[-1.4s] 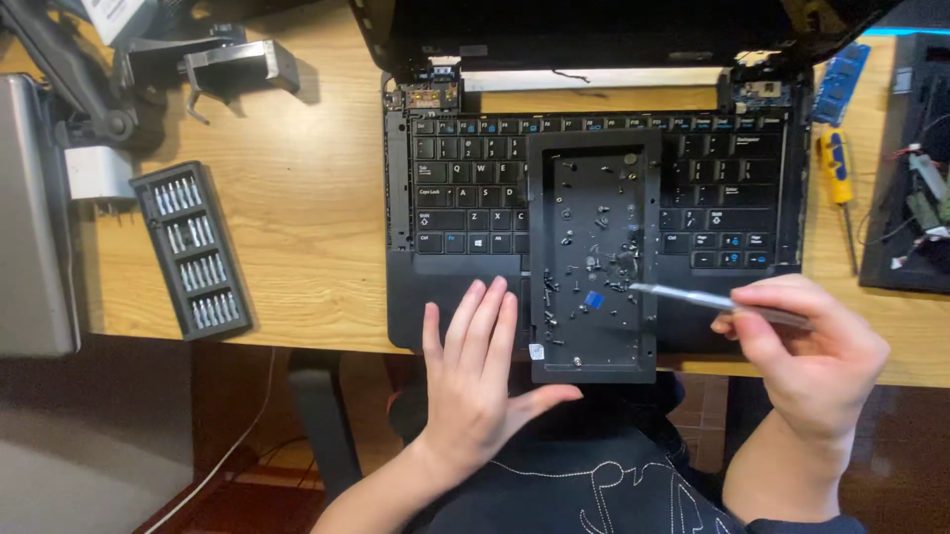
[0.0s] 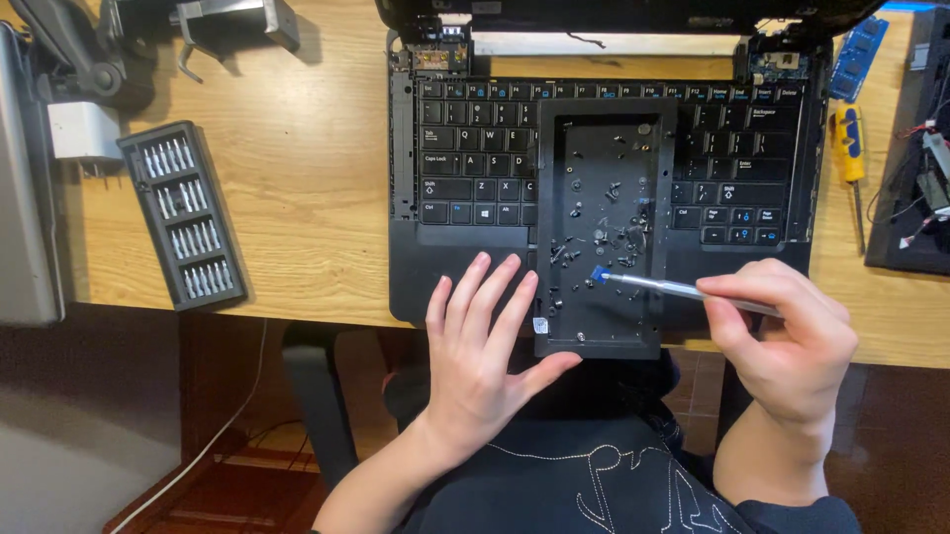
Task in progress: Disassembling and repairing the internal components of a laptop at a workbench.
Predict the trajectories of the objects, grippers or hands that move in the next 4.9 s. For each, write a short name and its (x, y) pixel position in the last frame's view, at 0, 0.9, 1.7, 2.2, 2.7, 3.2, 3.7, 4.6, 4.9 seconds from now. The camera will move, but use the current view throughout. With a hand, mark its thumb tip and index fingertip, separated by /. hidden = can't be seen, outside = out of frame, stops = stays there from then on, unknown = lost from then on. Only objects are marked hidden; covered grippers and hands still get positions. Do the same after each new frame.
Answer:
silver precision screwdriver: (695, 292) (667, 309) (673, 293) (646, 300) (629, 304) (663, 318) (662, 324) (658, 297) (648, 294)
left hand: (574, 356)/(528, 275) (574, 356)/(529, 277) (574, 354)/(526, 277) (570, 358)/(524, 277) (572, 356)/(527, 277) (582, 350)/(566, 305) (582, 344)/(570, 318) (559, 321)/(553, 291) (556, 320)/(553, 291)
right hand: (709, 296)/(714, 285) (680, 309)/(684, 294) (689, 293)/(692, 282) (658, 302)/(662, 286) (641, 306)/(640, 294) (682, 315)/(687, 305) (679, 323)/(686, 308) (673, 296)/(680, 288) (661, 295)/(667, 281)

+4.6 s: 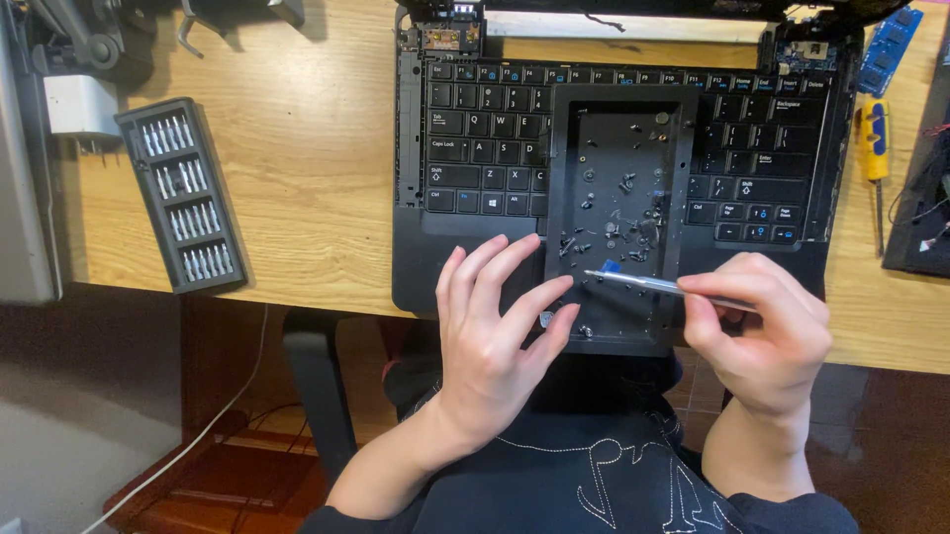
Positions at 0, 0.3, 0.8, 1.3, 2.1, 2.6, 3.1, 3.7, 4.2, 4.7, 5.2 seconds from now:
silver precision screwdriver: (671, 288) (661, 285) (674, 300) (693, 305) (655, 321) (662, 318) (696, 322) (692, 334) (694, 335) (891, 266) outside
left hand: (567, 310)/(563, 280) (565, 310)/(563, 280) (585, 307)/(577, 280) (535, 304)/(546, 298) (560, 331)/(559, 317) (577, 327)/(578, 312) (596, 343)/(610, 330) (608, 366)/(602, 355) (618, 367)/(612, 338) (597, 262)/(619, 234) (802, 216)/(810, 89)
right hand: (686, 288)/(695, 279) (675, 287)/(682, 272) (694, 297)/(702, 286) (724, 302)/(732, 299) (678, 327)/(690, 311) (685, 322)/(697, 309) (681, 333)/(688, 309) (680, 347)/(683, 328) (681, 344)/(683, 324) (880, 279)/(875, 264) outside

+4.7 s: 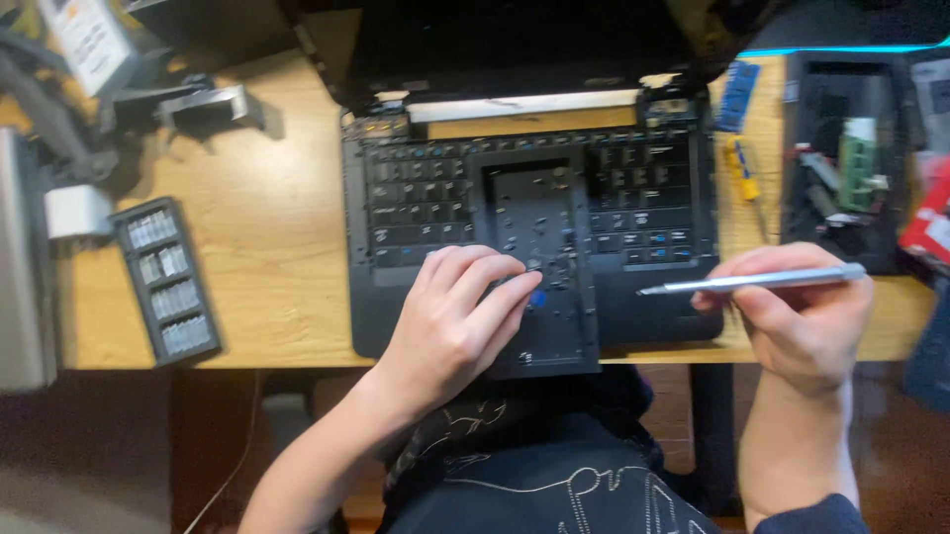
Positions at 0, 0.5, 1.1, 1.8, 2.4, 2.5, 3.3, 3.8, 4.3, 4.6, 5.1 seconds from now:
silver precision screwdriver: (754, 280) (848, 112) (764, 82) (746, 84) (715, 81) (713, 78) (702, 88) (717, 81) (695, 88) (690, 93) (688, 97)
left hand: (522, 303)/(531, 276) (681, 250)/(661, 157) (688, 230)/(652, 161) (690, 226)/(659, 151) (687, 223)/(659, 153) (685, 227)/(663, 150) (672, 219)/(660, 148) stops
right hand: (749, 291)/(744, 281) (825, 121)/(832, 101) (743, 98)/(755, 76) (732, 100)/(737, 73) (725, 84)/(738, 60) (722, 84)/(732, 52) (702, 98)/(724, 77) (715, 96)/(716, 74) (699, 99)/(721, 79) (694, 86)/(710, 72) (691, 100)/(720, 76)

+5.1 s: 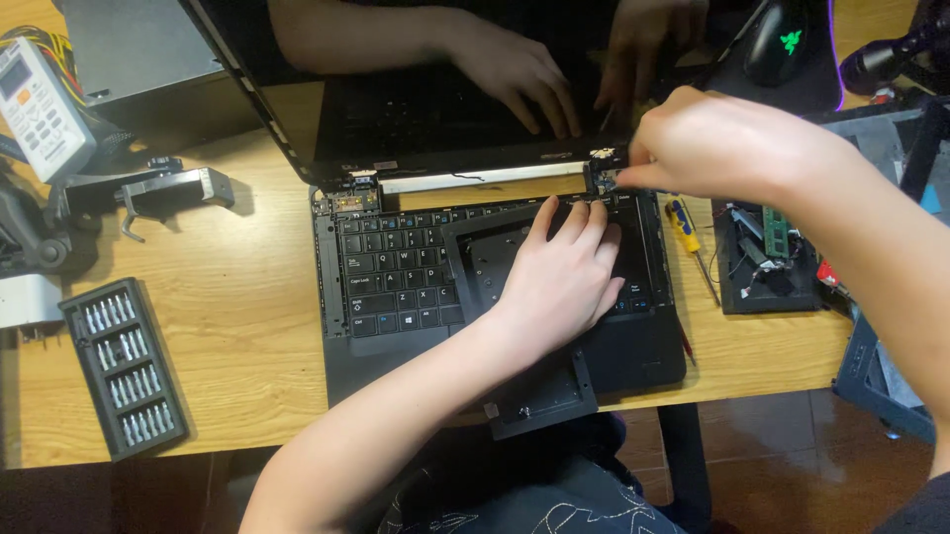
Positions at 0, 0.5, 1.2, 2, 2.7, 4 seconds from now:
silver precision screwdriver: (623, 181) (624, 179) (656, 172) (641, 172) (628, 181) (643, 171)
right hand: (626, 184)/(647, 163) (623, 184)/(634, 158) (652, 182)/(648, 165) (632, 186)/(620, 163) (632, 185)/(622, 159) (654, 176)/(642, 160)

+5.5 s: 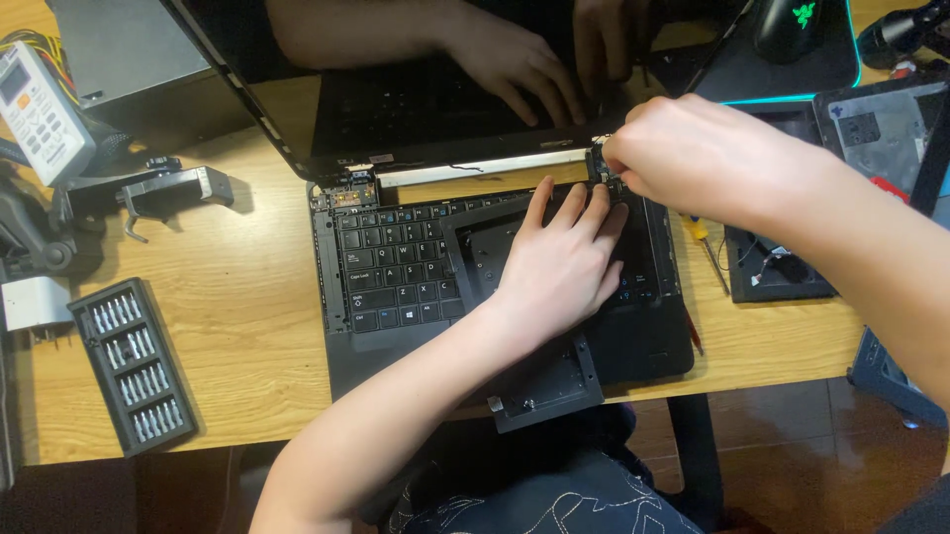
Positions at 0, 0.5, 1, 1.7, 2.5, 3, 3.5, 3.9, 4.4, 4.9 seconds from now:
silver precision screwdriver: (617, 175) (633, 168) (630, 168) (661, 169) (610, 278) (575, 294) (597, 286) (692, 294) (603, 359) (554, 367)
left hand: (614, 267)/(614, 203) (613, 267)/(613, 203) (614, 267)/(614, 203) (616, 268)/(616, 204) (469, 356)/(481, 326) (452, 373)/(458, 343) (452, 369)/(456, 341) stops
right hand: (630, 175)/(629, 169) (640, 173)/(615, 150) (641, 178)/(642, 163) (674, 174)/(646, 159) (594, 303)/(567, 269) (575, 306)/(556, 287) (600, 294)/(583, 271) (678, 293)/(667, 267) (575, 345)/(569, 331) (527, 363)/(522, 349)

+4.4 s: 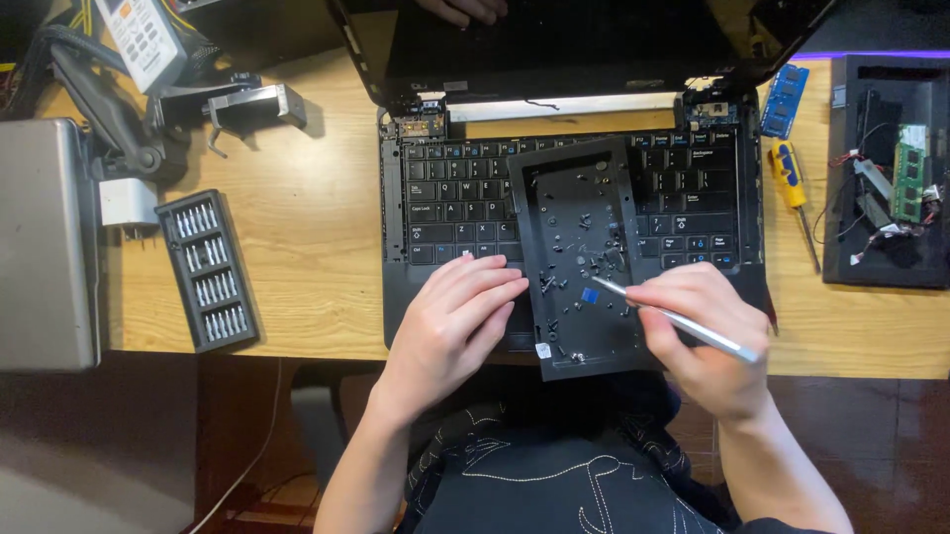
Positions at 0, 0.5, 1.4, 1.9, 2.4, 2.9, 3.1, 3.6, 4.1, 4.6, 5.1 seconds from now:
silver precision screwdriver: (675, 317) (619, 318) (637, 330) (607, 332) (659, 314) (666, 320) (663, 321) (668, 323) (669, 321) (650, 329) (699, 321)
left hand: (509, 305)/(518, 283) (506, 309)/(513, 282) (501, 300)/(512, 272) (505, 306)/(517, 281) (518, 309)/(524, 287) (516, 308)/(521, 289) (516, 309)/(520, 290) (566, 338)/(555, 311) (530, 324)/(530, 284) (496, 309)/(513, 283) (505, 304)/(506, 291)
right hand: (645, 300)/(641, 285) (590, 313)/(588, 296) (608, 321)/(601, 307) (583, 323)/(576, 307) (628, 304)/(623, 296) (635, 307)/(628, 301) (631, 309)/(625, 301) (635, 319)/(626, 317) (638, 308)/(633, 300) (621, 316)/(615, 309) (673, 311)/(661, 318)

